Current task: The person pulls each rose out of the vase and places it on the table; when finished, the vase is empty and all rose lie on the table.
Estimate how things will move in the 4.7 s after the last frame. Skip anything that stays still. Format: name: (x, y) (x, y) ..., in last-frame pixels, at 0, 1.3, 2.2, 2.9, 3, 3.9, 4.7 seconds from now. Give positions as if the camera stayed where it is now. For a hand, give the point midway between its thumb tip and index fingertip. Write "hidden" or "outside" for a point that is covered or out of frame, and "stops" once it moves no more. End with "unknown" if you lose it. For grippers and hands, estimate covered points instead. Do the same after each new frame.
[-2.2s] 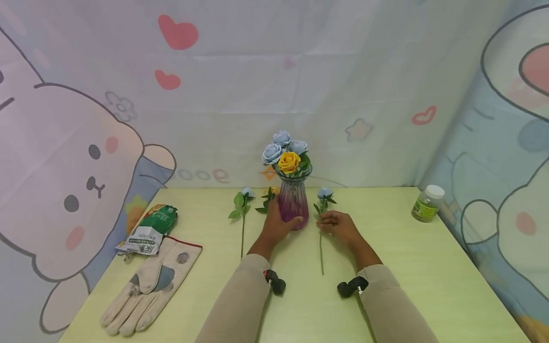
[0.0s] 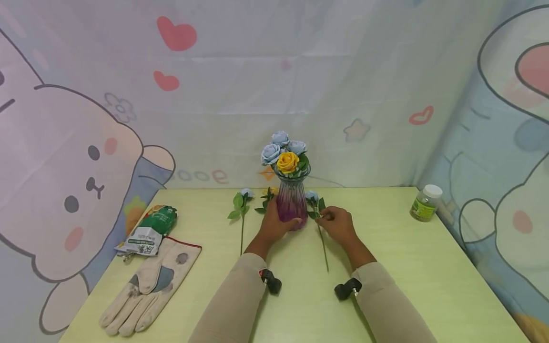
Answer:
yellow rose: (288, 165) (288, 165) (288, 165) (293, 160) (298, 158) (307, 153) (309, 152)
right hand: (313, 214) (307, 177) (289, 173) (294, 169) (298, 168) (300, 161) (300, 161)

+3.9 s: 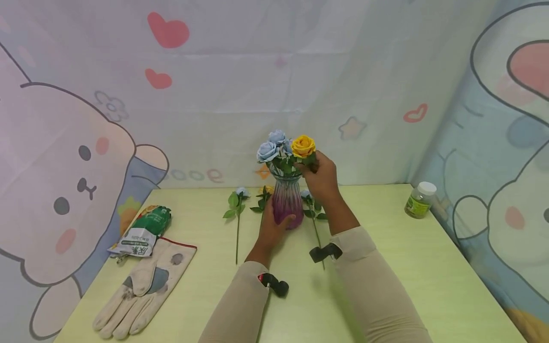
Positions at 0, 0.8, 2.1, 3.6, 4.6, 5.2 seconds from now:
yellow rose: (302, 152) (305, 151) (300, 144) (314, 141) (308, 144) (314, 139)
right hand: (295, 160) (295, 159) (298, 163) (306, 157) (300, 156) (304, 154)

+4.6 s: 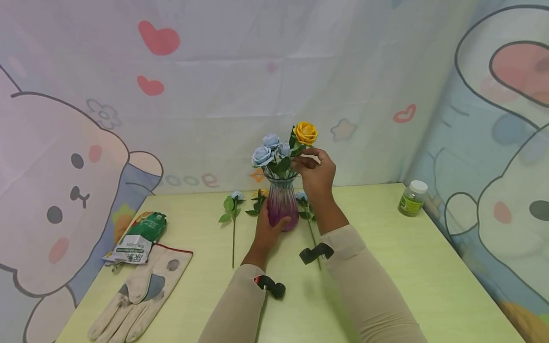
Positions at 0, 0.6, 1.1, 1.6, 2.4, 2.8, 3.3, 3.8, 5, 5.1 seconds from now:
yellow rose: (301, 146) (307, 141) (310, 140) (314, 134) (331, 125) (342, 131) (362, 141) (363, 158) (343, 196) (340, 199)
right hand: (294, 158) (298, 156) (297, 156) (299, 151) (307, 142) (318, 143) (337, 149) (341, 165) (331, 205) (329, 208)

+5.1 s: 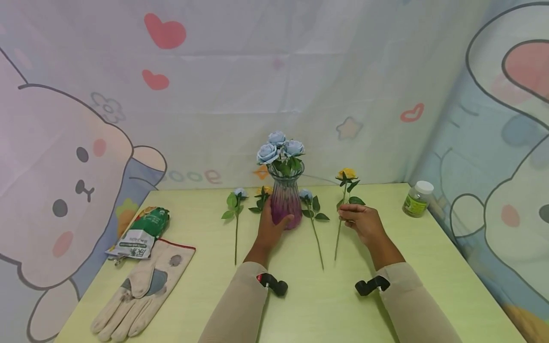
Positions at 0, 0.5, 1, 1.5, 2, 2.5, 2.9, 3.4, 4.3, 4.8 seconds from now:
yellow rose: (344, 198) (341, 204) (342, 207) (337, 212) stops
right hand: (333, 207) (332, 213) (333, 215) (331, 219) (329, 221) (329, 221) (329, 220) (330, 220) (331, 205) (318, 191)

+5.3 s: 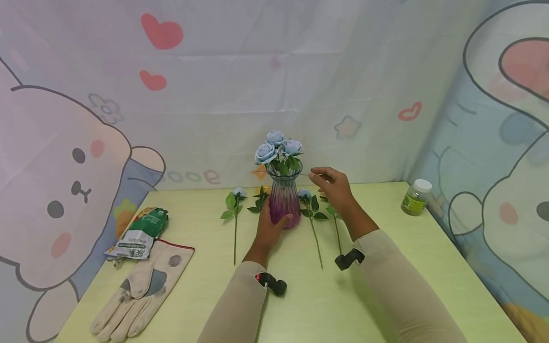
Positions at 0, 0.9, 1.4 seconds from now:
right hand: (306, 173) (290, 161) (290, 158)

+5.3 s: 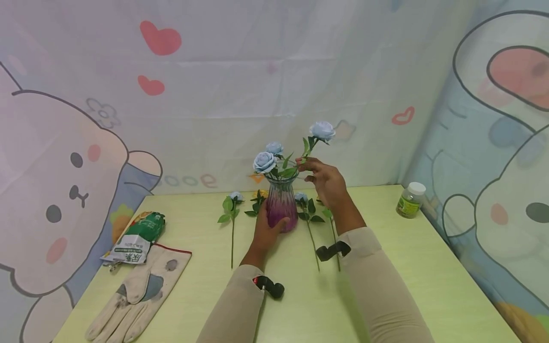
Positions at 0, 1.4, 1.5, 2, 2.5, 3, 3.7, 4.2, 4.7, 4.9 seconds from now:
light blue rose: (311, 148) (325, 148) (329, 147) (345, 152) (346, 143) (355, 154) (365, 170) (365, 179) (365, 188) (361, 191)
right hand: (301, 170) (304, 160) (307, 159) (322, 155) (323, 150) (333, 155) (346, 167) (350, 176) (348, 187) (346, 192)

